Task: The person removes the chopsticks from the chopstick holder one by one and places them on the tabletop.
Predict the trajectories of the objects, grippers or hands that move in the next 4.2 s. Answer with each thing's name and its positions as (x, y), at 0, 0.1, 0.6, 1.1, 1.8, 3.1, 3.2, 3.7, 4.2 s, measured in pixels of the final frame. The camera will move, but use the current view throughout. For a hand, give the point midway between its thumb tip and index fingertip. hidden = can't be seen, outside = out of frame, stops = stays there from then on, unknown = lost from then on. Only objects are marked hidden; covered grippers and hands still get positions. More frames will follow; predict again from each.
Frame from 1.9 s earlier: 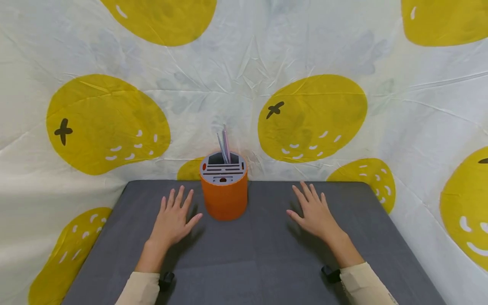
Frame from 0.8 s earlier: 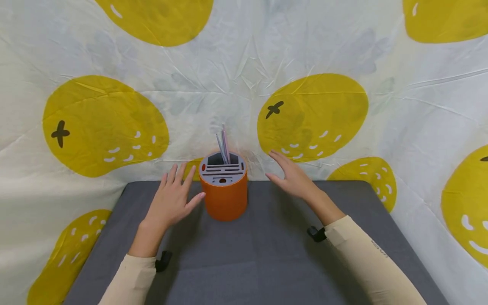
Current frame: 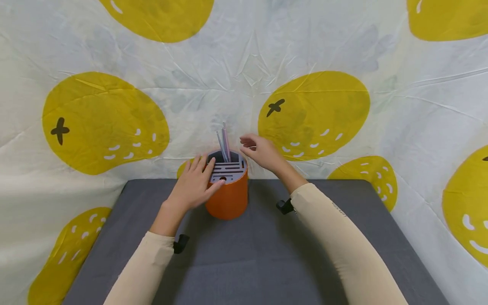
pink chopstick: (228, 147) (228, 147) (228, 147) (228, 148) (230, 145) (273, 111) (275, 119) (278, 161) (274, 194)
right hand: (244, 144) (241, 144) (233, 141) (231, 143) (234, 139) (279, 106) (281, 112) (284, 148) (280, 179)

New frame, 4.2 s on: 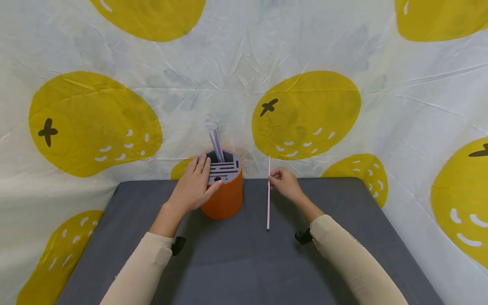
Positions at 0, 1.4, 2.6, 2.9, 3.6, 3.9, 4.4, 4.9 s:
pink chopstick: (268, 193) (264, 216) stops
right hand: (274, 178) (267, 202) (265, 195) (260, 181) (238, 148) (231, 146) (225, 147) (224, 146)

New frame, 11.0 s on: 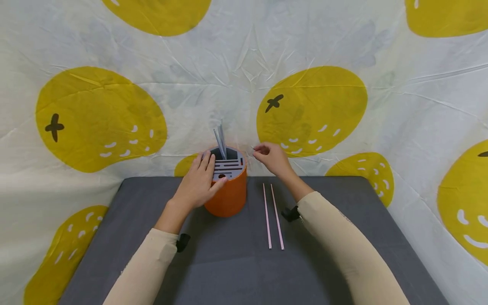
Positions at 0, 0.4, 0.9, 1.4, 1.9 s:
right hand: (258, 152) (241, 140) (230, 136) (228, 137) (236, 129)

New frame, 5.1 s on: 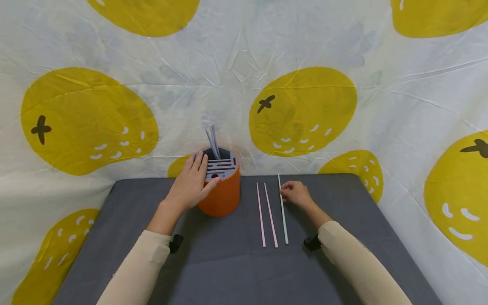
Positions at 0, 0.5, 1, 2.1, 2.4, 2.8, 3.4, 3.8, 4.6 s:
pale green chopstick: (283, 209) (282, 215) (281, 217) (280, 222) stops
right hand: (286, 192) (283, 198) (283, 201) (267, 175) (255, 162) (239, 147) (223, 145) (220, 145) (218, 142)

